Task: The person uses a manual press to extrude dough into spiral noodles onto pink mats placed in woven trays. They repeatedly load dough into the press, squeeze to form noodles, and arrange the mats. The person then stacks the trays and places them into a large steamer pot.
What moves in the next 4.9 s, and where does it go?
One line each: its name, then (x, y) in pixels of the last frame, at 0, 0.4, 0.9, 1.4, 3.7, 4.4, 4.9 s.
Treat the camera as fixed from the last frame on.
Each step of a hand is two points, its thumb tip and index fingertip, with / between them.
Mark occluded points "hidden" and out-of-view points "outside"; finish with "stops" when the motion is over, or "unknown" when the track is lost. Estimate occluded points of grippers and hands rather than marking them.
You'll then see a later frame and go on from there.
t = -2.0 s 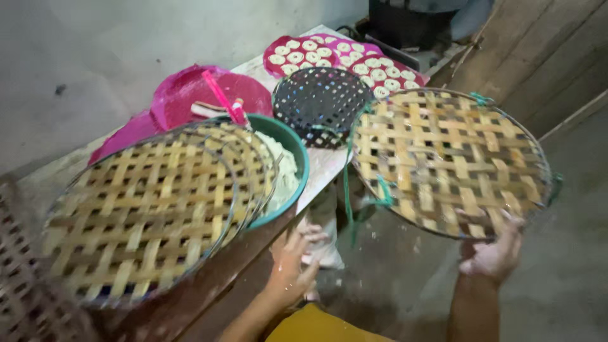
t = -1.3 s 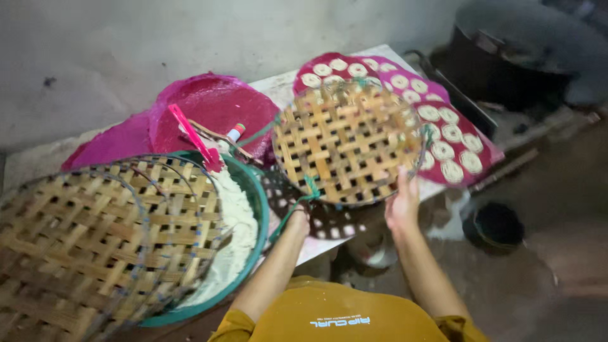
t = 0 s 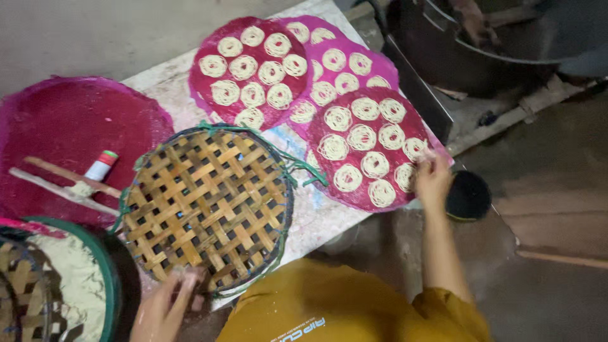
dark pink mat with noodle spirals: (369, 149) (366, 156) (366, 156) (406, 150) (188, 192) stops
blue plastic mold cup: hidden hidden hidden hidden hidden outside (117, 312)
left hand: (188, 272)/(190, 263) (301, 141)/(301, 139) (309, 143)/(302, 145) (339, 119)/(336, 123) outside outside (153, 311)/(105, 304)
right hand: (422, 157)/(424, 152) (420, 163)/(431, 156) (417, 169)/(420, 164) (461, 137)/(462, 129) (144, 215)/(146, 208) outside (115, 341)/(74, 317)

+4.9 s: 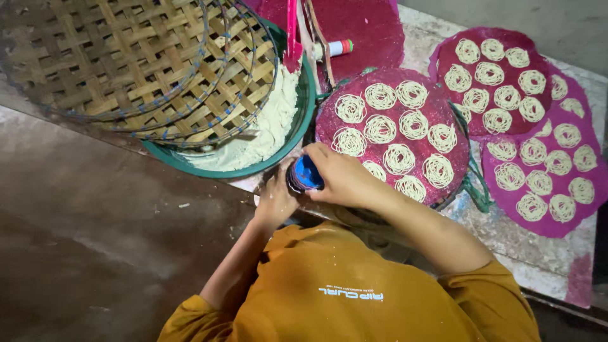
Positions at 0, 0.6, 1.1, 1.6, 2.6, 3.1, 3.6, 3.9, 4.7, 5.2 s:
round woven bamboo tray: (103, 43) (103, 43) (103, 43) (103, 43) (76, 10) (296, 42) (392, 143) (388, 142) (375, 154) (375, 154)
dark pink mat with noodle spirals: (492, 83) (492, 83) (492, 83) (492, 83) (492, 83) (492, 83) (492, 83) (492, 83) (492, 83) (478, 89)
blue plastic mold cup: (307, 173) (359, 178) (384, 125) (406, 78) (368, 146) hidden hidden hidden hidden (302, 157)
left hand: (308, 192)/(291, 157) (311, 189)/(292, 157) (303, 192)/(283, 158) (151, 160)/(135, 146) (34, 116)/(23, 117) (200, 110)/(190, 102) (321, 147)/(312, 127) (325, 148)/(315, 121) (435, 57)/(433, 56) (441, 61)/(437, 68)
right hand: (309, 194)/(305, 153) (355, 197)/(360, 162) (369, 142)/(383, 110) (386, 95)/(416, 71) (359, 160)/(387, 127) (453, 153)/(452, 122) (459, 198)/(480, 184) (451, 193)/(471, 178) (565, 108)/(570, 105) (545, 106)/(551, 112)

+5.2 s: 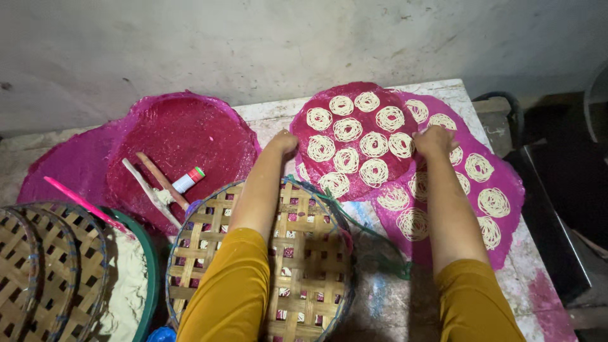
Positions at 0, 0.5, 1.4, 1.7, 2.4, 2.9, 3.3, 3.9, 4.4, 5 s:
dark pink mat with noodle spirals: (353, 140) (351, 139) (370, 131) (391, 109) (254, 257) (222, 285) stops
blue plastic mold cup: (162, 336) (162, 336) (162, 336) (162, 336) (162, 336) (162, 336) outside outside outside (169, 243)
left hand: (298, 139)/(301, 145) (296, 137)/(288, 134) (312, 114)/(308, 115) (285, 84)/(285, 83) (166, 271)/(163, 265) (116, 307)/(108, 295) outside outside outside outside
right hand: (414, 134)/(424, 135) (410, 117)/(419, 113) (436, 96)/(441, 93) (493, 54)/(495, 51) (340, 223)/(344, 222) (263, 286)/(262, 268) outside/(141, 335) outside/(187, 328) outside/(255, 338) (170, 266)/(164, 225)

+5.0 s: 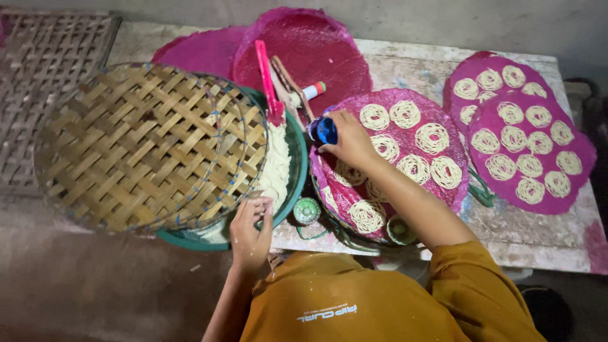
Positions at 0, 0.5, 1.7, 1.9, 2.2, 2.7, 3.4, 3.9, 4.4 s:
round woven bamboo tray: (126, 147) (126, 147) (122, 92) (320, 109) (396, 166) (380, 174) stops
blue plastic mold cup: (325, 130) (463, 116) (463, 145) (463, 153) hidden hidden hidden hidden hidden
left hand: (269, 208)/(268, 200) (214, 198)/(209, 193) (62, 186)/(36, 176) (219, 171)/(203, 149) (318, 189)/(304, 163) (314, 196)/(304, 175) (465, 146)/(471, 132) (473, 134)/(452, 135) (480, 137)/(468, 134)
right hand: (320, 150)/(328, 113) (434, 128)/(466, 108) (436, 143)/(447, 114) (503, 172)/(483, 131) (494, 185)/(504, 167) (470, 184)/(479, 168) (574, 187)/(581, 185) (578, 177)/(578, 184) (584, 170)/(583, 169)

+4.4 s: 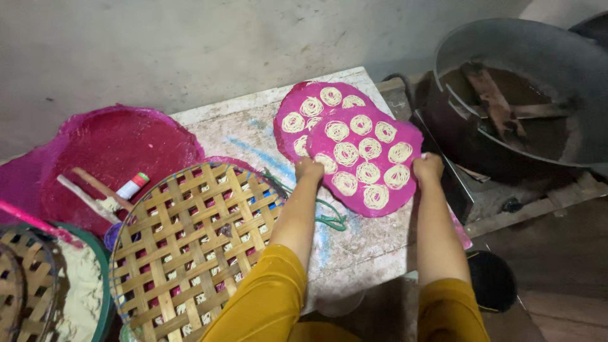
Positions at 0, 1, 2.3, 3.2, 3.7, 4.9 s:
bright pink mat with noodle spirals: (364, 160) (199, 220) (198, 242) (170, 257) stops
light green plastic mold cup: (134, 328) (134, 328) hidden (127, 334) outside (152, 178)
left hand: (319, 161)/(312, 160) (108, 247)/(106, 233) (145, 310)/(123, 288) (162, 330)/(118, 315) outside outside/(122, 318)
right hand: (414, 157)/(415, 156) (268, 166)/(270, 164) (311, 194)/(310, 193) (319, 195)/(318, 186) (233, 252)/(226, 239) (177, 164)/(179, 158)

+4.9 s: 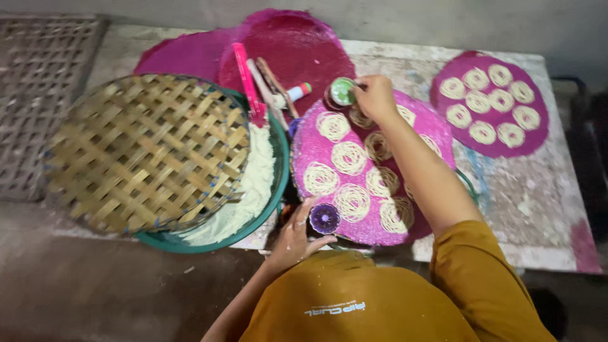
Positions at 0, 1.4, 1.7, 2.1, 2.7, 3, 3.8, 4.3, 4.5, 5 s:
round woven bamboo tray: (138, 154) (138, 154) (138, 154) (138, 154) (107, 140) (261, 98) (371, 162) (365, 165) stops
light green plastic mold cup: (343, 92) (459, 145) (450, 143) (448, 142) (445, 140) (445, 140) hidden hidden hidden hidden
left hand: (334, 240)/(308, 197) (296, 221)/(313, 218) (297, 227)/(310, 223) (171, 211)/(175, 202) (38, 202)/(25, 200) (144, 175)/(132, 162) (294, 178)/(284, 161) (281, 183)/(275, 167) (275, 185)/(270, 168) (267, 195)/(261, 179)
right hand: (354, 89)/(355, 83) (473, 145)/(469, 139) (465, 142)/(461, 135) (471, 141)/(471, 138) (473, 144)/(475, 139) (477, 165)/(470, 129) (453, 179)/(450, 186) (498, 159)/(487, 162) (502, 143)/(496, 147) (494, 138)/(498, 137)

